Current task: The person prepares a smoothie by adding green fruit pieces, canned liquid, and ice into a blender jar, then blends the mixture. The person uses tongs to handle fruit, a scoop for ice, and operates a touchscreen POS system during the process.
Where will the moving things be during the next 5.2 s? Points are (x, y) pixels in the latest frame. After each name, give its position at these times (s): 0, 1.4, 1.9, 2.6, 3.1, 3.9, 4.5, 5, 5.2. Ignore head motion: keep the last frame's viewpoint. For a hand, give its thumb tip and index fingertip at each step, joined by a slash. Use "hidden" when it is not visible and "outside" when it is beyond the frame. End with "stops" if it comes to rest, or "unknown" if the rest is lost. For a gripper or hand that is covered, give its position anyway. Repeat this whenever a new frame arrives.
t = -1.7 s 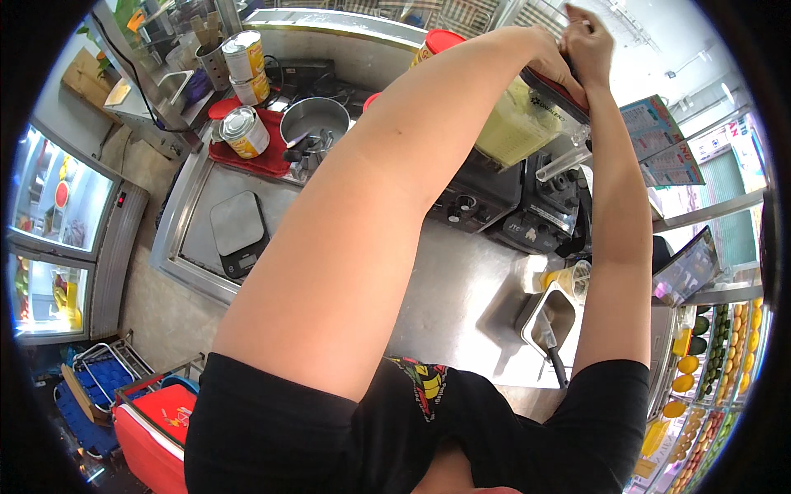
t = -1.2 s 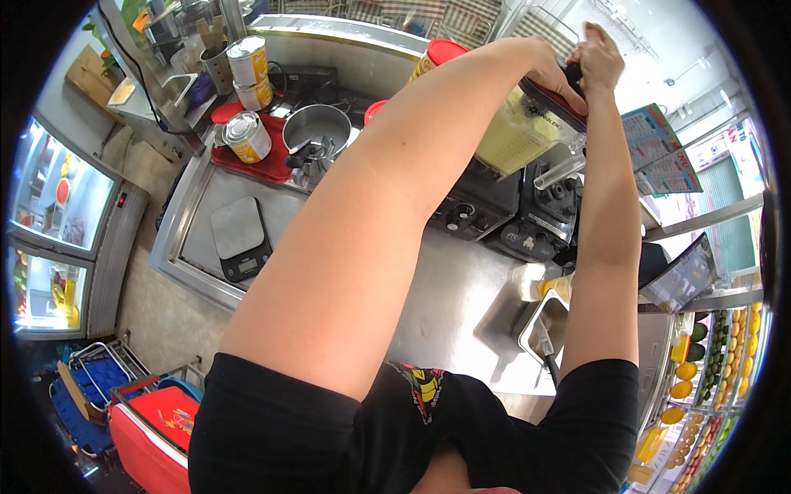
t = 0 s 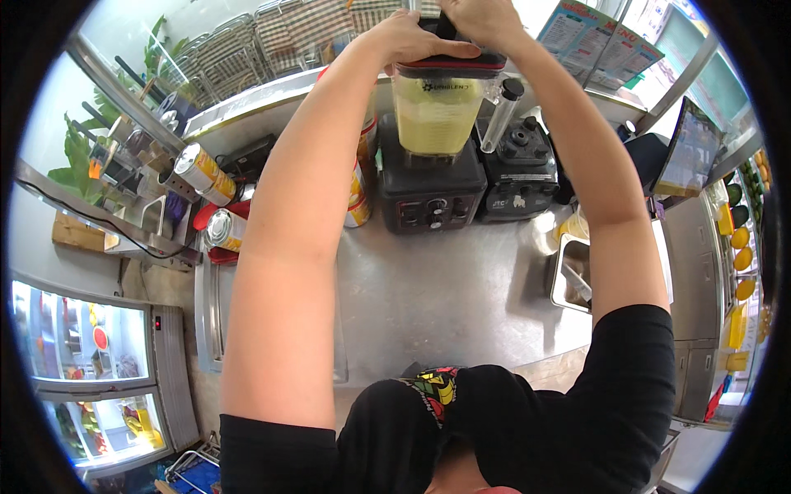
black blender tamper: (446, 25) (445, 22) (422, 21) (442, 19) (457, 18) (483, 22) (464, 22) (449, 22) (447, 19)
left hand: (468, 59)/(420, 28) (469, 50)/(447, 28) (467, 63)/(433, 30) (478, 55)/(456, 19) (483, 60)/(416, 29) (491, 48)/(456, 30) (450, 46)/(431, 31) (460, 52)/(433, 27) (476, 57)/(439, 28)
right hand: outside/(448, 1) outside outside/(429, 2) outside outside/(454, 2) outside outside outside outside

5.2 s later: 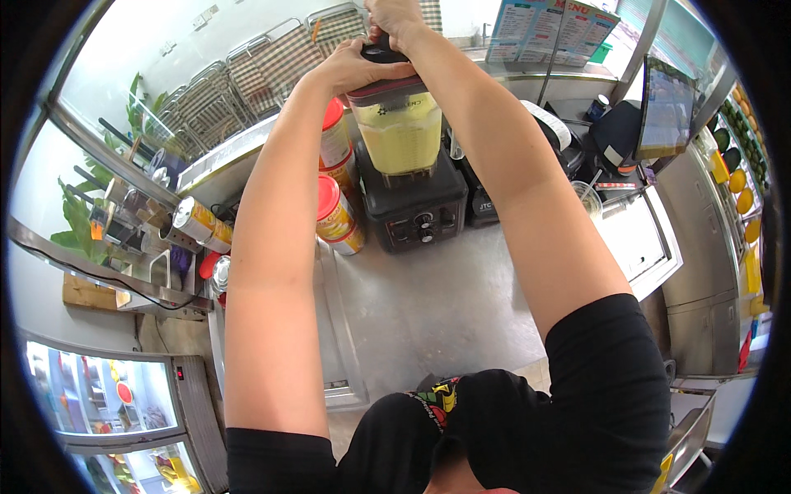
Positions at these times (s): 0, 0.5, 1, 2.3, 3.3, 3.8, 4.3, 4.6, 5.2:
black blender tamper: (383, 44) (376, 51) (359, 59) (318, 77) (311, 77) (306, 79) (299, 81) (292, 82) (292, 81)
left hand: (413, 76)/(377, 55) (393, 83)/(363, 61) (390, 87)/(359, 59) (309, 25)/(306, 45) (296, 24)/(300, 41) (290, 26)/(295, 42) (288, 31)/(292, 45) (282, 32)/(286, 47) (277, 31)/(283, 43)
right hand: (365, 1)/(361, 15) outside/(367, 6) (328, 2)/(334, 13) (648, 87)/(648, 70) (653, 109)/(655, 90) (659, 148)/(662, 134) (632, 150)/(639, 123) (659, 147)/(669, 130) (685, 117)/(686, 104)

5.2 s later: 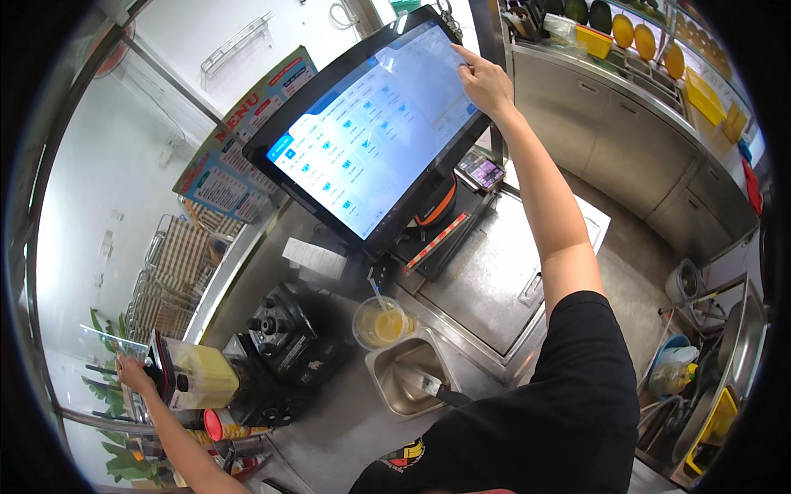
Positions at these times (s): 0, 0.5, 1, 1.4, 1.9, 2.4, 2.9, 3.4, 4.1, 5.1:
black blender tamper: (150, 372) (151, 378) (150, 375) (152, 376) (150, 376) (151, 376) (151, 376) (148, 372) (146, 334) (164, 306)
left hand: (120, 351)/(128, 354) (122, 356)/(130, 360) (121, 355)/(130, 360) (125, 354)/(133, 357) (122, 352)/(129, 356) (124, 351)/(132, 356) (121, 353)/(129, 358) (119, 351)/(127, 355) (151, 360)/(145, 343) (176, 372)/(170, 353)
right hand: (462, 69)/(455, 47) (435, 68)/(428, 49) (444, 65)/(436, 45) (473, 90)/(470, 70) (482, 126)/(480, 103) (498, 130)/(497, 109) (493, 123)/(492, 104) (489, 124)/(490, 102) (122, 350)/(122, 316) (128, 305)/(136, 310)

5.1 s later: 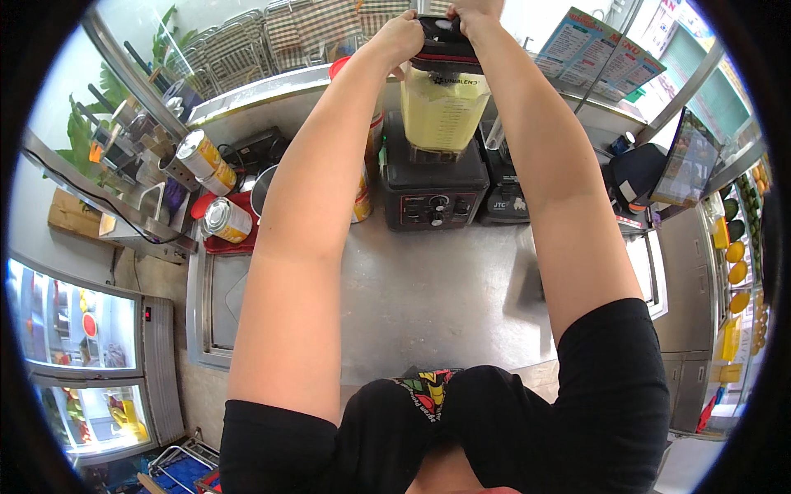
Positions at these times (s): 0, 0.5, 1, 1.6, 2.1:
black blender tamper: (455, 23) (414, 28) (425, 25) (443, 25) (425, 27)
left hand: (366, 70)/(382, 50) (397, 29)/(400, 19) (392, 40)/(391, 42) (412, 42)/(413, 47) (401, 47)/(401, 48)

